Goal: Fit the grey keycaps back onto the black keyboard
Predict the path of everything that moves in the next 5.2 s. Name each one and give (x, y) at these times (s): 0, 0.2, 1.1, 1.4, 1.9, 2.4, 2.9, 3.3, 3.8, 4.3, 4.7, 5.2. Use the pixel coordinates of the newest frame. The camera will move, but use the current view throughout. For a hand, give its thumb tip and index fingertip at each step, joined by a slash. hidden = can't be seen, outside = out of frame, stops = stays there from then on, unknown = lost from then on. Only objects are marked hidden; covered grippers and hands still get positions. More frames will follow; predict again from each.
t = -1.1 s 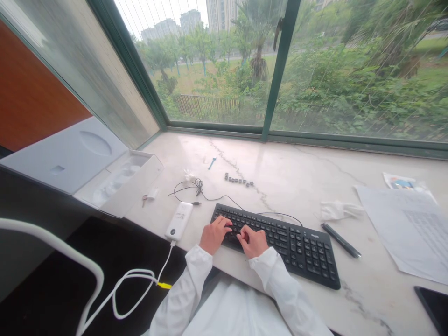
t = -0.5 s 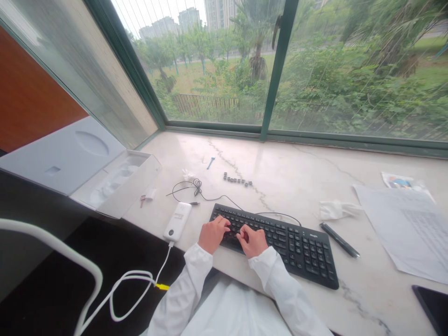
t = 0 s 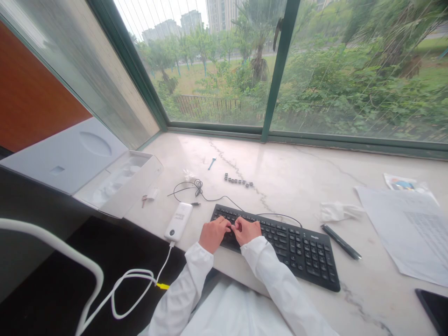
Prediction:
grey keycap: (226, 175) (226, 175) (226, 175) (226, 175) (226, 175) (226, 175) (226, 175) (226, 175) (228, 172) (237, 201) (233, 229) (231, 234)
left hand: (230, 229)/(229, 227) (230, 228)/(229, 227) (230, 227)/(228, 229) (228, 226)/(227, 231) (229, 227)/(229, 228) (216, 235)/(216, 233) (220, 209)/(220, 208) (224, 178)/(225, 176) (230, 172)/(228, 170) (238, 203)/(239, 199) (233, 229)/(232, 228) (229, 237)/(229, 232)
right hand: (235, 226)/(237, 229) (234, 227)/(238, 230) (235, 227)/(238, 229) (235, 227)/(238, 229) (235, 227)/(237, 229) (256, 234)/(258, 240) (263, 238)/(267, 245) (266, 238)/(269, 246) (271, 238)/(273, 246) (252, 235)/(256, 239) (234, 235)/(234, 231) (234, 236)/(232, 234)

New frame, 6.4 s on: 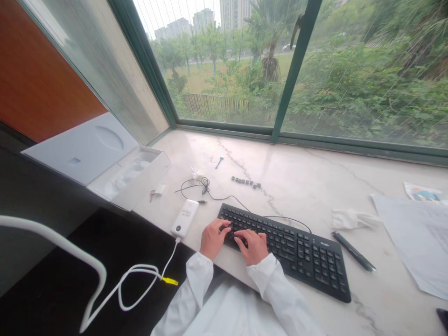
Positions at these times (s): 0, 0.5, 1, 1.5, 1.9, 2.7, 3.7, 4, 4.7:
right hand: (239, 237)/(236, 235) (241, 235)/(237, 234) (238, 236)/(233, 229) (238, 236)/(233, 227) (238, 235)/(233, 227) (235, 224)/(235, 226) (236, 225)/(239, 226) (237, 226)/(239, 226) (265, 231)/(267, 236)

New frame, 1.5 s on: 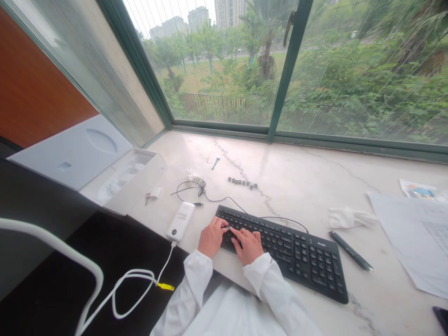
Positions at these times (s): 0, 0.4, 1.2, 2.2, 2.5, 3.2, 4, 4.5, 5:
grey keycap: (230, 179) (230, 179) (230, 179) (230, 179) (230, 179) (230, 179) (230, 179) (227, 177) (228, 228)
left hand: (225, 229)/(227, 226) (225, 229)/(227, 226) (224, 230)/(227, 226) (225, 227)/(222, 225) (225, 228)/(222, 226) (220, 227)/(219, 226) (228, 181)/(229, 175) (228, 177)/(226, 176) (230, 234)/(229, 230)
right hand: (235, 238)/(230, 229) (235, 237)/(230, 229) (232, 226)/(232, 228) (233, 228)/(235, 228) (234, 228)/(235, 228) (262, 233)/(264, 238) (258, 240)/(259, 242) (258, 240)/(259, 242) (241, 240)/(241, 239)

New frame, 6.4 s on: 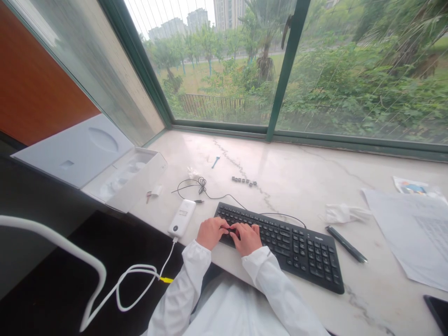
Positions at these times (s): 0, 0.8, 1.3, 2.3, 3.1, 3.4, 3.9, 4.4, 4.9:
grey keycap: (233, 177) (233, 177) (233, 177) (233, 177) (233, 177) (231, 177) (233, 212) (236, 231) (235, 231)
left hand: (226, 231)/(228, 229) (228, 227)/(225, 225) (227, 228)/(225, 228) (221, 221)/(217, 224) (233, 179)/(234, 175) (232, 178)/(232, 177) (234, 215)/(236, 211) (234, 235)/(237, 229) (232, 233)/(236, 229)
right hand: (233, 232)/(231, 230) (233, 229)/(234, 229) (235, 230)/(236, 230) (246, 230)/(247, 232) (256, 233)/(256, 235) (256, 233)/(256, 236) (243, 229)/(243, 227) (241, 233)/(239, 231) (238, 234)/(237, 232)

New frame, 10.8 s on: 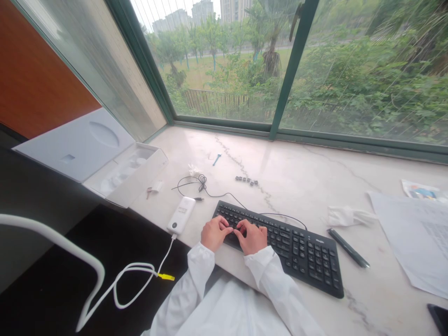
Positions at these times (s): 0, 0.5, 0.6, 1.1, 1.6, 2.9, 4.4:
grey keycap: (237, 177) (237, 177) (237, 177) (237, 177) (237, 177) (240, 235) (239, 232)
left hand: (231, 230)/(227, 228) (230, 230)/(227, 226) (230, 230)/(227, 227) (227, 229)/(224, 227) (232, 189)/(230, 187) (236, 239)/(238, 235) (235, 234)/(239, 229)
right hand: (237, 229)/(239, 228) (238, 231)/(241, 230) (239, 231)/(241, 231) (242, 231)/(245, 233) (254, 232)/(247, 225) (248, 241)/(246, 237) (242, 235)/(241, 234)

